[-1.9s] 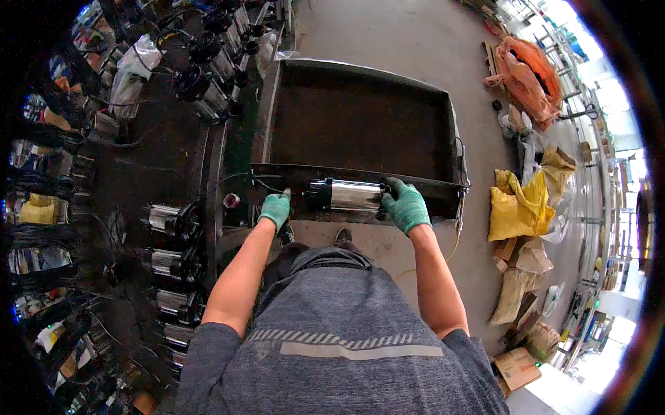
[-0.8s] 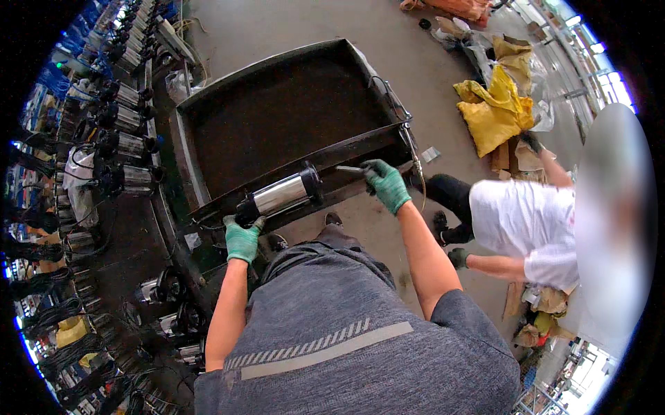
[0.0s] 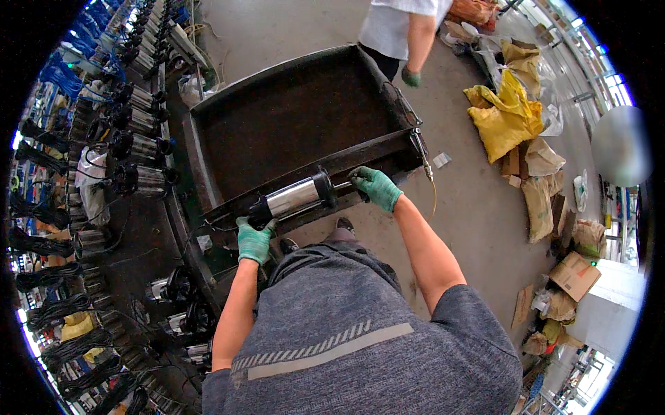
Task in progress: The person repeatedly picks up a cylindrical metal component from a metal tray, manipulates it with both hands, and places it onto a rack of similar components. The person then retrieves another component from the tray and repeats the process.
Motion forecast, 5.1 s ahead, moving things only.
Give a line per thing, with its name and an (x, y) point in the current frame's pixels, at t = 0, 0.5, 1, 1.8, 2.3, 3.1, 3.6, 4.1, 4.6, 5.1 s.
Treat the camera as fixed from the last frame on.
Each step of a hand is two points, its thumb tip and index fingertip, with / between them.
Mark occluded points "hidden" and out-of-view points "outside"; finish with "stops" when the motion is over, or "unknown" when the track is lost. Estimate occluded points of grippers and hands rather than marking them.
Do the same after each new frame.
right hand: (352, 180)/(347, 180) (353, 177)/(351, 178) (346, 176)/(345, 172) (352, 164)/(344, 177) (348, 178)/(350, 179) (361, 184)/(354, 172) (351, 182)/(352, 177) (348, 192)/(347, 180) (352, 188)/(348, 164) (359, 185)/(346, 170)

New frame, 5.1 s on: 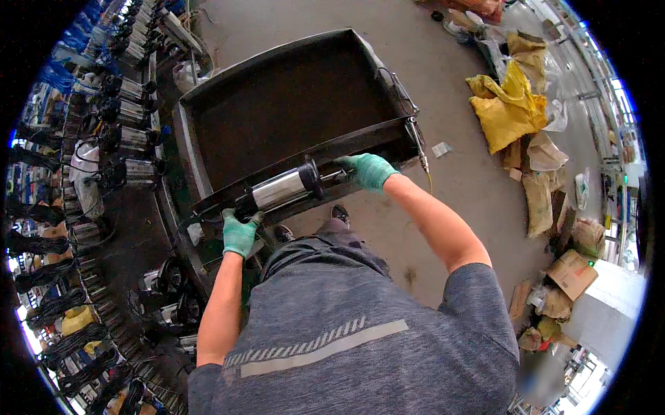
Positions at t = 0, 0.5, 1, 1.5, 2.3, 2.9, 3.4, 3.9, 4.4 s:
metal air inflator with yellow hose: (419, 146) (412, 134) (380, 187) (371, 193) (406, 168) (414, 141) stops
left hand: (260, 214)/(239, 208) (261, 218)/(235, 212) (262, 216)/(240, 212) (263, 216)/(239, 213) (264, 215)/(239, 211) (268, 216)/(242, 211) (193, 222)/(188, 212) (201, 208)/(202, 208) (209, 216)/(209, 218)
right hand: (350, 175)/(336, 159) (400, 137)/(415, 139) (362, 154)/(359, 159) (355, 156)/(355, 164) (392, 151)/(390, 144) (399, 114)/(409, 109) (289, 161)/(294, 155) stops

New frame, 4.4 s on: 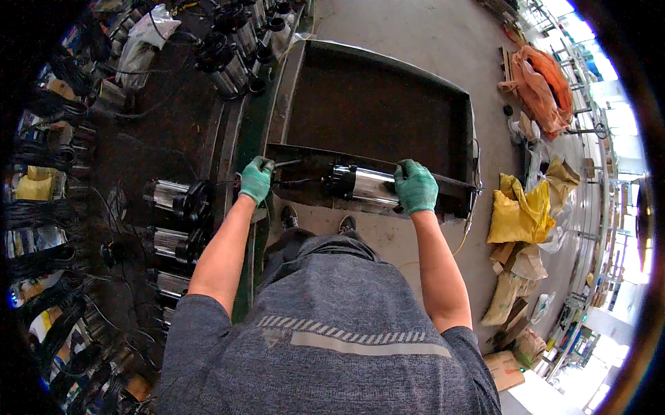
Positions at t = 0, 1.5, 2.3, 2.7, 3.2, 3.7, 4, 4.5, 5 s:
metal tube test fitting: (286, 164) (310, 178) stops
left hand: (271, 162)/(268, 163) (298, 181)/(297, 167) (298, 184)/(299, 176) (298, 182)/(298, 165) (301, 181)/(304, 172) (304, 180)/(297, 181) (301, 172)/(298, 161) (295, 166)/(295, 179) (297, 176)/(296, 179)

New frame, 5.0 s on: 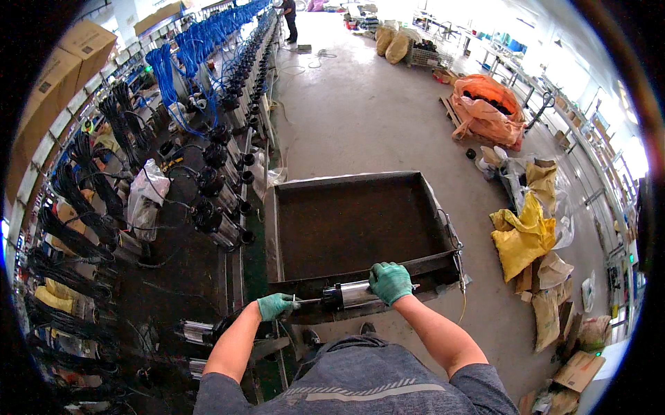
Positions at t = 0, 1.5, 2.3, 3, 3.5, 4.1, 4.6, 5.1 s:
metal air inflator with yellow hose: (460, 271) (460, 271) (460, 271) (458, 271) (362, 289) (277, 333) (280, 327) (280, 326)
left hand: (298, 303)/(299, 306) (297, 307)/(299, 301) (291, 303)/(295, 292) (283, 328)/(274, 319) (339, 287)/(331, 273) (267, 295)/(271, 303) (280, 294)/(281, 302) (277, 295)/(282, 304)
right hand: (372, 274)/(377, 273) (370, 274)/(375, 274) (368, 274)/(373, 274) (453, 278)/(455, 280) (357, 315)/(354, 305) (372, 284)/(375, 280) (375, 278)/(378, 276) (376, 279)/(379, 277)

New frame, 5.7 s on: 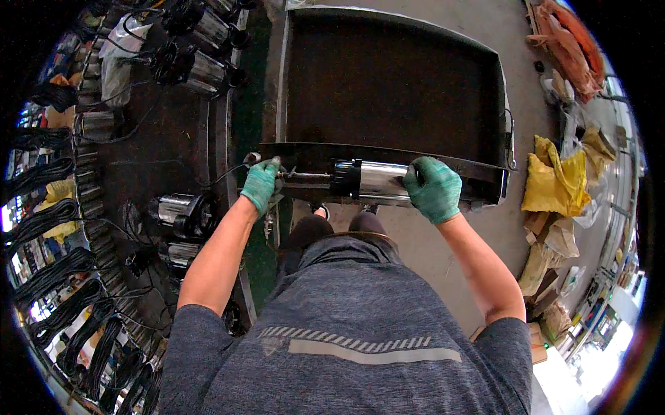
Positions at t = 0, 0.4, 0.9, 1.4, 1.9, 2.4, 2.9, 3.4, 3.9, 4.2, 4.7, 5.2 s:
steel cylindrical pump motor with black ends and cable: (382, 181) (380, 180) (390, 184) (390, 184) (390, 184) (425, 170) (429, 109) (398, 104) (389, 102) stops
metal tube test fitting: (452, 199) (452, 199) (452, 199) (452, 199) hidden hidden hidden hidden (434, 115) stops
metal tube test fitting: (308, 175) (308, 175) (308, 175) (308, 175) (308, 175) (337, 150) (372, 98) (360, 96) (350, 95) (344, 94) stops
metal air inflator with yellow hose: (269, 203) (273, 205) (456, 210) (500, 187) (503, 197) stops
left hand: (277, 157)/(281, 169) (265, 151)/(270, 156) (458, 174)/(460, 166) (288, 185)/(292, 178) (244, 169)/(238, 155) (242, 171)/(239, 161) (327, 118)/(318, 112) (321, 117)/(311, 120) (317, 119)/(306, 123) (309, 118)/(296, 121) (306, 122)/(294, 126) (306, 124)/(295, 127)
right hand: (406, 172)/(416, 169) (408, 175)/(411, 172) (436, 218)/(440, 201) (491, 199)/(496, 196) (440, 187)/(444, 170) (469, 171)/(466, 167) (455, 107)/(456, 94) (421, 102)/(424, 84) (470, 126)/(470, 115) (486, 136)/(487, 139) (481, 136)/(483, 145) (480, 136)/(482, 145)

